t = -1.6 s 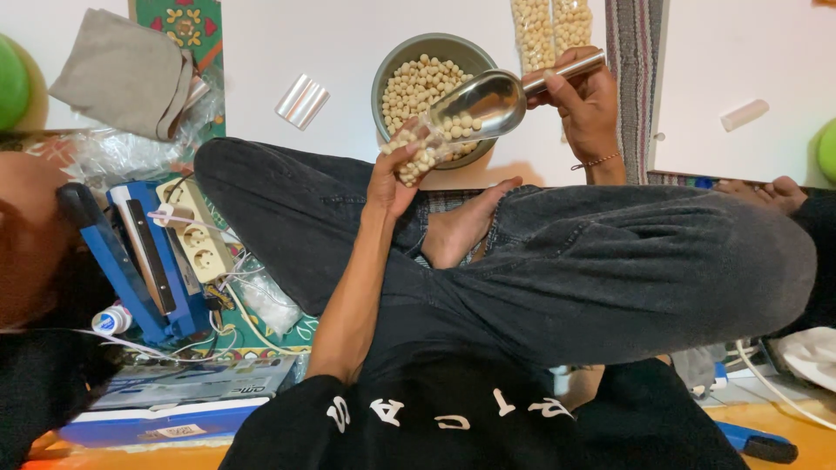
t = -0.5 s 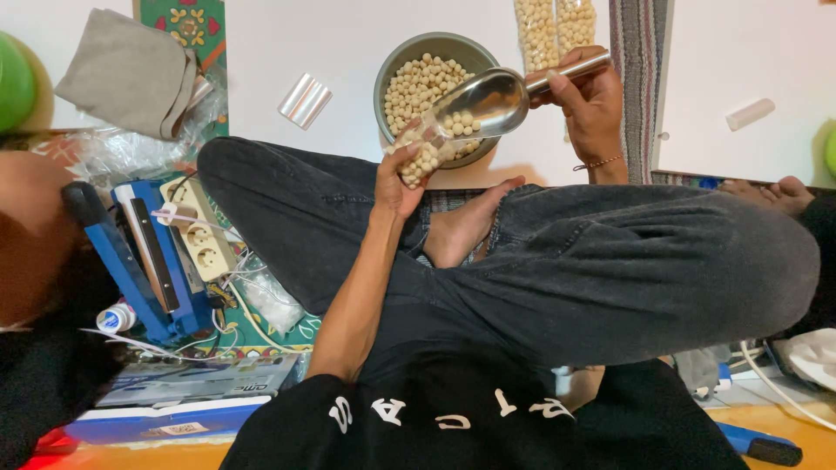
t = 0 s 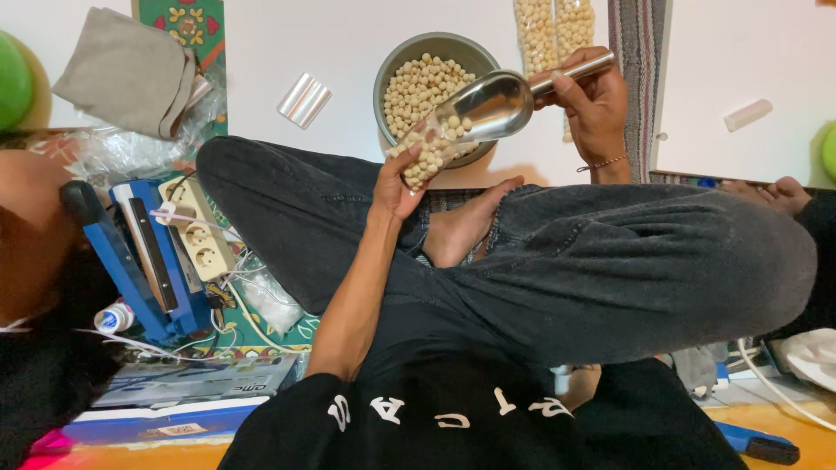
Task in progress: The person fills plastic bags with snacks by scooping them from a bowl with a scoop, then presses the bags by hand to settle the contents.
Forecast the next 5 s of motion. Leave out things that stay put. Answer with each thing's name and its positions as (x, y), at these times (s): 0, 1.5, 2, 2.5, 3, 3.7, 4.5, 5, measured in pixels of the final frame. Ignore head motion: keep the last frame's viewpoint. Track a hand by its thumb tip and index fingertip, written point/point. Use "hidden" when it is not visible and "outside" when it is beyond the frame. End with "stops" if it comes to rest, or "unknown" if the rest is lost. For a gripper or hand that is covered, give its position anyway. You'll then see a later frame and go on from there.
metal scoop: (506, 102) (508, 103) (504, 106) (507, 99) (509, 95) (488, 101) (504, 101) (483, 100)
left hand: (418, 151)/(426, 122) (416, 152)/(426, 124) (419, 146)/(425, 124) (427, 157)/(426, 123) (419, 156)/(417, 124) (412, 152)/(407, 125) (418, 157)/(420, 127) (416, 163)/(416, 122)
right hand: (559, 82)/(568, 63) (563, 84)/(574, 67) (556, 89)/(569, 69) (561, 85)/(574, 65) (540, 78)/(552, 70) (538, 87)/(541, 87) (558, 85)/(568, 65) (526, 97)/(529, 91)

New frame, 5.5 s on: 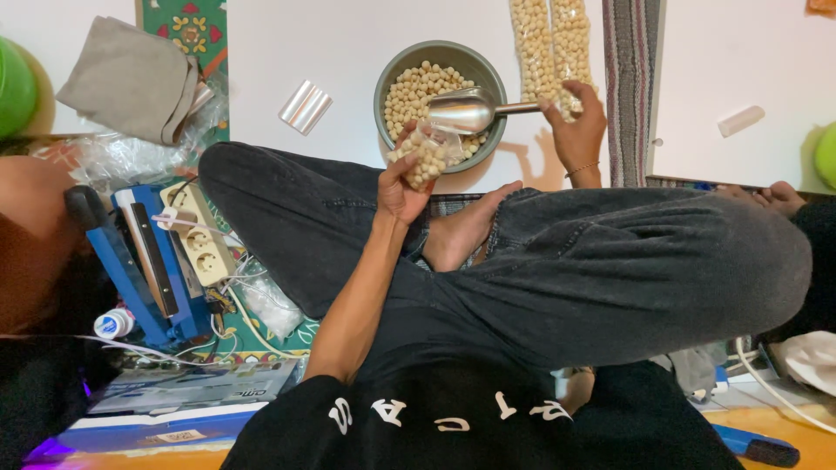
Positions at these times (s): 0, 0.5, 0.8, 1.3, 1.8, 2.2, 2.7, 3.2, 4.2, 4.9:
small clear plastic bag of round snacks: (425, 154) (454, 120) (483, 120) (483, 125) (482, 128) (483, 130) (483, 138) (487, 143) (473, 137) (473, 157)
left hand: (417, 161)/(414, 122) (447, 127)/(436, 90) (472, 149)/(470, 113) (488, 160)/(482, 124) (488, 162)/(480, 124) (490, 168)/(485, 126) (484, 160)/(480, 129) (491, 164)/(488, 128) (452, 140)/(469, 123) (455, 137)/(470, 138)
right hand: (541, 101)/(563, 85) (491, 119)/(488, 112) (517, 94)/(518, 87) (503, 123)/(506, 68) (500, 129)/(506, 67) (506, 119)/(516, 66) (500, 136)/(500, 74) (494, 141)/(491, 75) (490, 136)/(490, 81) (508, 144)/(491, 133)

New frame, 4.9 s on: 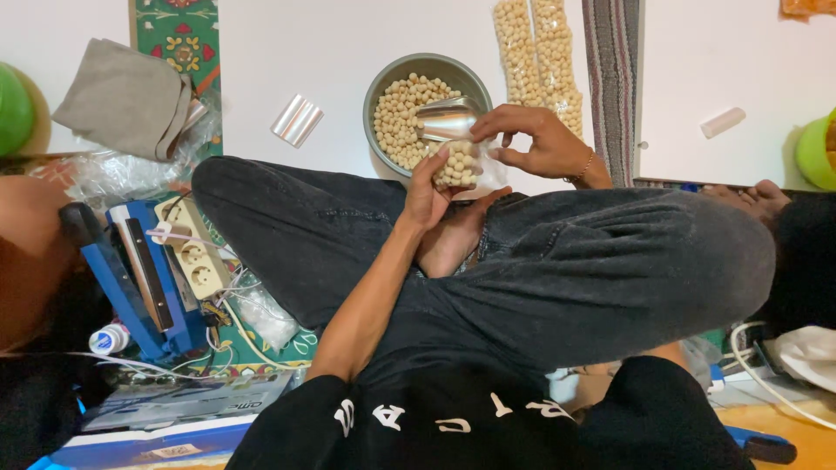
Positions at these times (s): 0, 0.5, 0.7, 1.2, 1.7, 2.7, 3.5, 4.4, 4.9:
metal scoop: (460, 117) (460, 117) (466, 113) (466, 111) (479, 111) (510, 89) (504, 103) stops
small clear plastic bag of round snacks: (460, 164) (450, 159) (436, 151) (414, 148) (405, 147) (412, 148) (415, 149) (422, 152) (423, 154)
left hand: (442, 145)/(457, 146) (439, 146)/(449, 140) (414, 147)/(425, 129) (394, 146)/(405, 127) (382, 144)/(397, 130) (398, 146)/(401, 126) (405, 147)/(410, 125) (406, 147)/(419, 128) (416, 154)/(420, 130)
right hand: (492, 150)/(475, 140) (499, 126)/(498, 88) (538, 109)/(547, 95) (517, 96)/(512, 93) (527, 90)/(524, 100) (586, 61)/(566, 79) (581, 59)/(569, 74) stops

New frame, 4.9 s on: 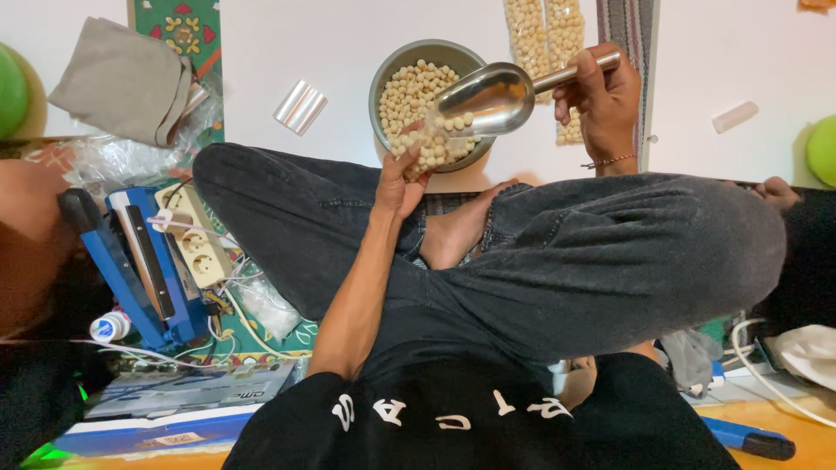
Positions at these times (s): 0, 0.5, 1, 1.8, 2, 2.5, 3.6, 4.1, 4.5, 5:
metal scoop: (508, 97) (501, 102) (496, 100) (470, 116) (469, 116) (469, 119) (453, 131) stops
small clear plastic bag of round snacks: (425, 149) (425, 148) (420, 147) (416, 147) (418, 149) (417, 151) (436, 97) (438, 110) (440, 112) (437, 117)
left hand: (418, 149)/(422, 124) (410, 146)/(420, 120) (414, 151)/(416, 124) (415, 152)/(410, 131) (415, 153)/(411, 125) (414, 155)/(411, 123) (439, 110)/(428, 77) (426, 123)/(430, 94) (434, 126)/(425, 87) (425, 131)/(417, 90)
right hand: (587, 57)/(577, 66) (575, 66)/(570, 70) (574, 95)/(564, 75) (523, 97)/(523, 105) (517, 106)/(521, 111) (508, 119)/(523, 111) (455, 88)/(449, 39) (441, 64)/(430, 51) (439, 95)/(415, 54) (445, 111)/(423, 56)

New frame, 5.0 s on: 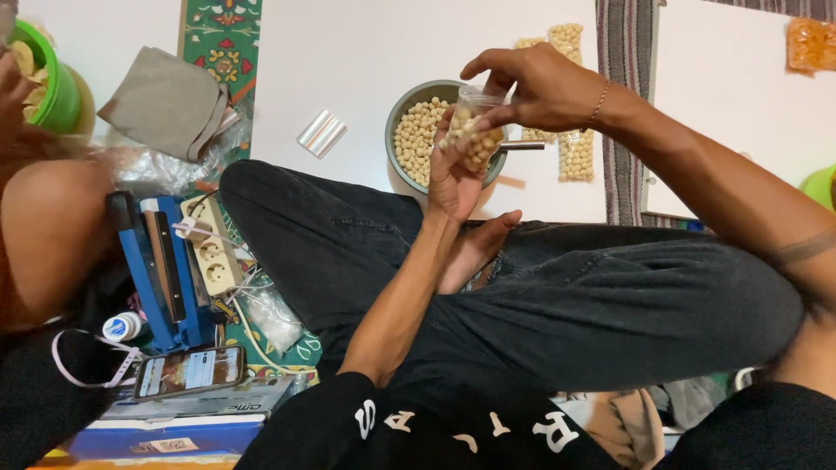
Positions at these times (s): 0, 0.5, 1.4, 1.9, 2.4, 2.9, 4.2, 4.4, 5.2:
left hand: (461, 145)/(454, 106) (458, 140)/(456, 113) (467, 142)/(471, 114) (474, 144)/(475, 116) (477, 148)/(475, 111) (477, 148)/(477, 120) (492, 157)/(482, 112) (491, 156)/(479, 112) (474, 150)/(482, 117)

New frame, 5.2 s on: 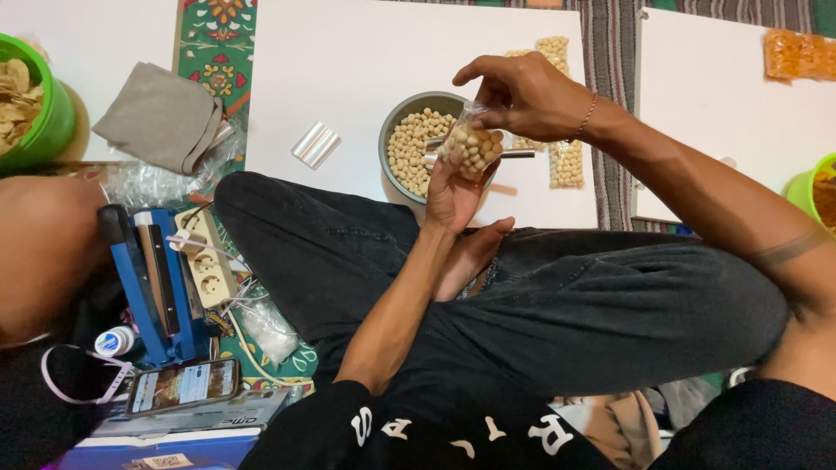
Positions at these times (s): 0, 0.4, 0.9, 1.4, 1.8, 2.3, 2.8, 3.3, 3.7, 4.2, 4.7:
metal scoop: (478, 154) (478, 154) (478, 154) (478, 154) (478, 154) (478, 154) (478, 154) (478, 154) (478, 154) (504, 130) (527, 123)
small clear plastic bag of round snacks: (472, 144) (474, 145) (475, 147) (471, 144) (471, 146) (472, 147) (471, 148) (474, 141) (461, 138) (434, 142) (431, 144)
left hand: (462, 154)/(468, 121) (458, 152)/(473, 126) (461, 155)/(465, 128) (457, 153)/(452, 121) (456, 146)/(454, 119) (459, 146)/(458, 113) (449, 148)/(461, 122) (459, 142)/(473, 127) (441, 145)/(453, 125) (415, 134)/(429, 127) (417, 145)/(423, 138)
right hand: (480, 125)/(458, 82) (480, 126)/(459, 83) (481, 132)/(458, 83) (482, 128)/(461, 79) (485, 117)/(463, 76) (483, 108)/(472, 102) (487, 108)/(477, 106) (496, 101)/(481, 80) (550, 93)/(550, 56) (533, 118)/(535, 119) (529, 100)/(541, 100)

